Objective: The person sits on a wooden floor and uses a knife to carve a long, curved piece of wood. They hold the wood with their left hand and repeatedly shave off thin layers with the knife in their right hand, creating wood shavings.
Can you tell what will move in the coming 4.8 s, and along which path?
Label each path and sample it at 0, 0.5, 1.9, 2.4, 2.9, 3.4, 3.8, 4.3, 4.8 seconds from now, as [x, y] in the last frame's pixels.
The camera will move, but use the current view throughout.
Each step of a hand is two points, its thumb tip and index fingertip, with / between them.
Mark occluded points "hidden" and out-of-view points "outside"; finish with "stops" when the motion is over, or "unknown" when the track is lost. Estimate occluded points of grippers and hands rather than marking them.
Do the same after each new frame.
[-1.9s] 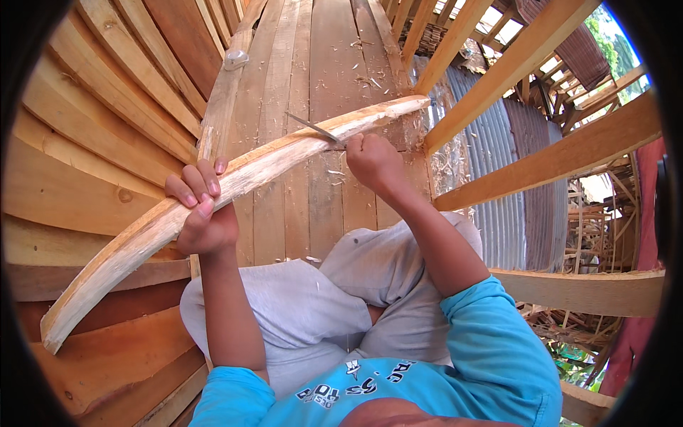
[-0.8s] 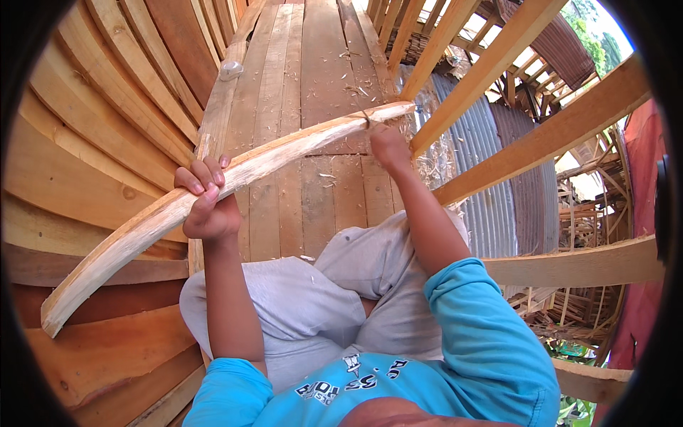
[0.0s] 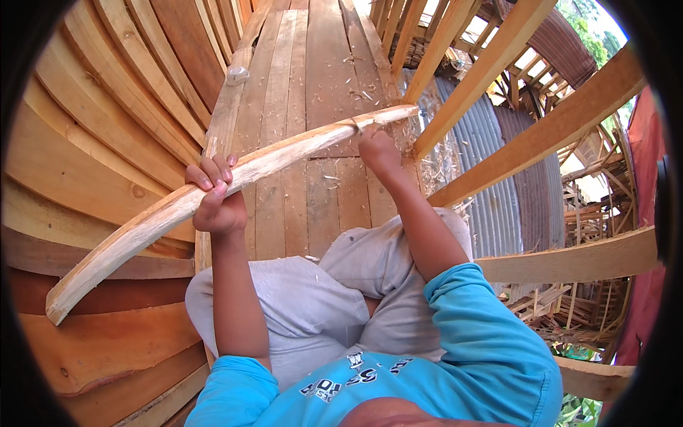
metal carving knife: [357, 126] [345, 130] [347, 131] [325, 132] [323, 132] [325, 137] [322, 132] [346, 133] [340, 136]
left hand: [221, 190]/[205, 189] [220, 194]/[203, 192] [213, 164]/[212, 175] [217, 163]/[211, 175] [220, 165]/[213, 175] [224, 163]/[216, 173] [221, 162]/[216, 171] [224, 163]/[218, 171] [234, 163]/[230, 172]
right hand: [368, 129]/[370, 142] [360, 133]/[363, 144] [361, 134]/[363, 149] [349, 133]/[353, 148] [349, 137]/[353, 148] [350, 139]/[354, 154] [343, 136]/[347, 153] [360, 131]/[361, 146] [354, 136]/[355, 153]

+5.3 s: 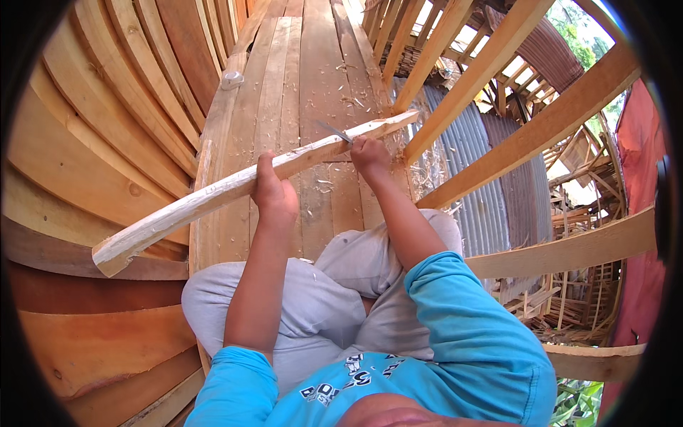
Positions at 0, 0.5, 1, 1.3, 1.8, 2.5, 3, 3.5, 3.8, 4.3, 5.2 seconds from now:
long curved piece of wood: [267, 172] [242, 183] [227, 173] [224, 171] [240, 167] [247, 162] [233, 168] [235, 167] [238, 166] [237, 165] [227, 171]
metal carving knife: [343, 136] [399, 138] [391, 132] [374, 116] [366, 109] [326, 117] [313, 120] [322, 116] [402, 101] [392, 128] [363, 210]
left hand: [265, 152]/[264, 156] [260, 155]/[246, 162] [229, 155]/[212, 164] [216, 159]/[204, 170] [210, 162]/[202, 172] [199, 162]/[199, 172] [199, 161]/[203, 174] [201, 159]/[204, 174] [200, 162]/[203, 174] [200, 161]/[203, 173] [203, 157]/[205, 172]
right hand: [362, 137]/[363, 150] [405, 140]/[408, 146] [399, 138]/[395, 152] [378, 127]/[379, 149] [369, 125]/[368, 128] [339, 130]/[334, 143] [319, 132]/[329, 160] [327, 130]/[337, 153] [397, 112]/[412, 128] [401, 145]/[407, 143] [343, 206]/[339, 201]

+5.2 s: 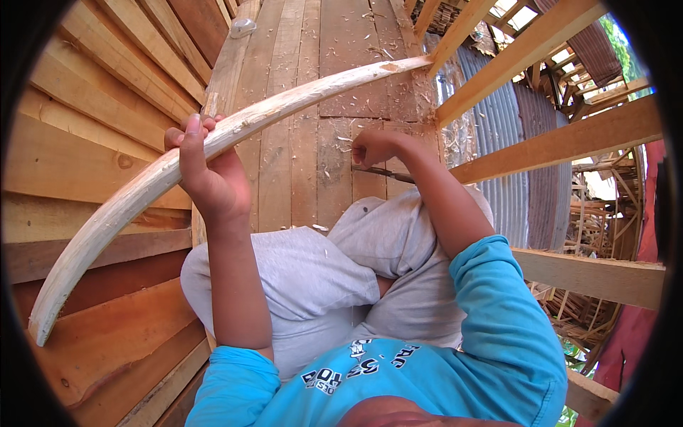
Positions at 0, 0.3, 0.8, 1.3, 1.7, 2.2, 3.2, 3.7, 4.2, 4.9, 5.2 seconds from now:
long curved piece of wood: [219, 138] [215, 140] [217, 138] [218, 137] [221, 136] [229, 132] stops
metal carving knife: [388, 174] [388, 174] [388, 174] [388, 174] [388, 174] [388, 174] [449, 142] [443, 139] [425, 113] [428, 110] [437, 123]
right hand: [365, 167]/[360, 162] [345, 190]/[338, 186] [350, 121]/[352, 112] [349, 146]/[346, 142] [373, 123]/[370, 121] [372, 118]/[371, 94] [456, 152]/[458, 158] [445, 147]/[446, 155] [425, 128]/[429, 128] [433, 123]/[437, 115] [447, 138]/[450, 135]

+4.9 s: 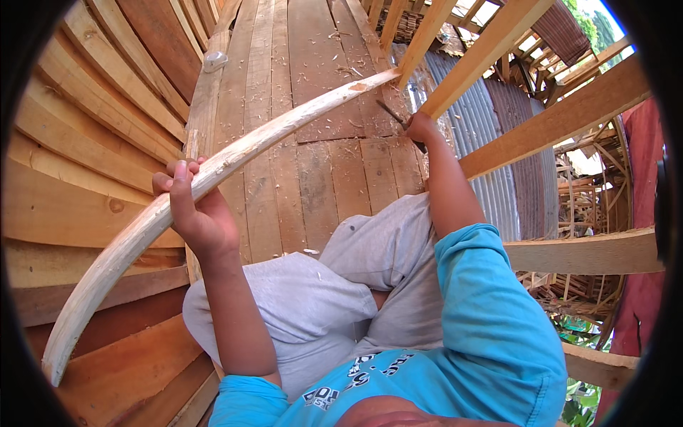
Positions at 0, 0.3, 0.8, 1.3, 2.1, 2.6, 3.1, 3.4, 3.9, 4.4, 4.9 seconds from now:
metal carving knife: [400, 122] [410, 134] [406, 133] [402, 128] [389, 126] [365, 114] [346, 107] [362, 99] [363, 98] [387, 97] [379, 119]
right hand: [406, 133]/[410, 125] [422, 146]/[425, 142] [409, 147]/[410, 154] [401, 138]/[402, 144] [398, 138]/[403, 136] [374, 124]/[376, 120] [356, 117]/[358, 113] [365, 107]/[371, 104] [368, 110]/[374, 106] [374, 119]/[378, 119] [393, 142]/[394, 148]

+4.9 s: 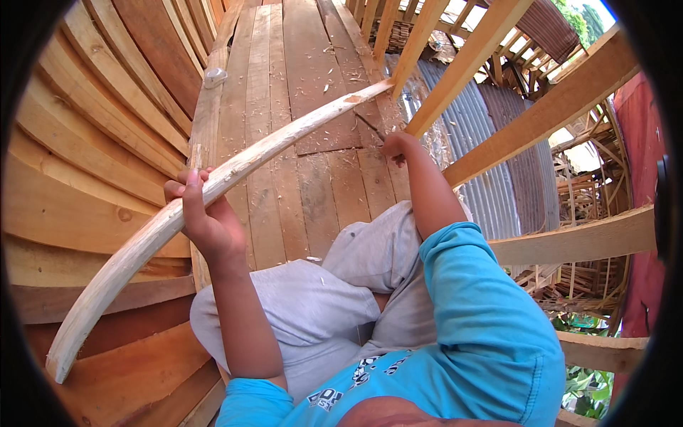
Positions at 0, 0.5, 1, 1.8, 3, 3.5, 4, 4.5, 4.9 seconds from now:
metal carving knife: [375, 129] [341, 147] [338, 160] [356, 173] [375, 135] [339, 136] [339, 143] [384, 132] [358, 98]
right hand: [389, 151]/[391, 156] [359, 157]/[364, 159] [355, 165]/[363, 162] [387, 167]/[387, 169] [373, 153]/[373, 157] [349, 148]/[350, 147] [358, 161]/[359, 159] [389, 147]/[390, 146] [371, 119]/[372, 122]

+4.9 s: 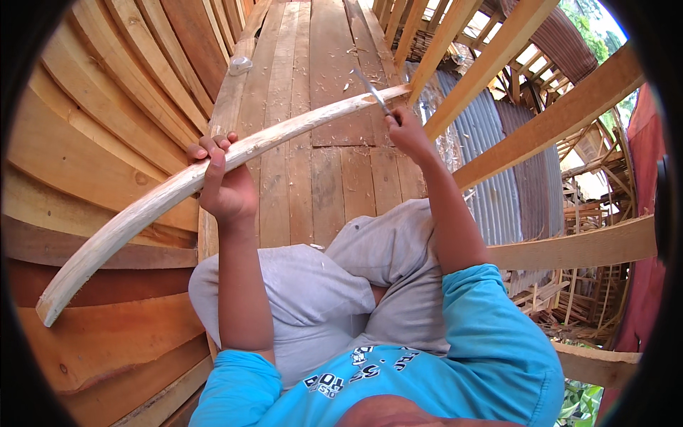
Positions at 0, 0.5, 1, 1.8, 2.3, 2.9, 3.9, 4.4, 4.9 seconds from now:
long curved piece of wood: [227, 158] [241, 151] [246, 155] [247, 150] [241, 150] [234, 149] [246, 141] [242, 151] [242, 151]
metal carving knife: [378, 97] [312, 114] [361, 99] [379, 95] [349, 101] [313, 106] [318, 110] [336, 100] [312, 107]
left hand: [217, 150]/[204, 158] [224, 169]/[205, 170] [225, 171]/[208, 175] [209, 150]/[204, 162] [195, 146]/[205, 155] [190, 140]/[197, 146] [202, 145]/[202, 139] [193, 167]/[200, 167] [192, 167]/[199, 169]
right hand: [389, 118]/[389, 122] [337, 117]/[348, 136] [372, 107]/[375, 124] [393, 106]/[390, 121] [370, 105]/[367, 125] [343, 106]/[345, 128] [334, 122]/[343, 136] [355, 100]/[353, 124] [340, 103]/[342, 129]

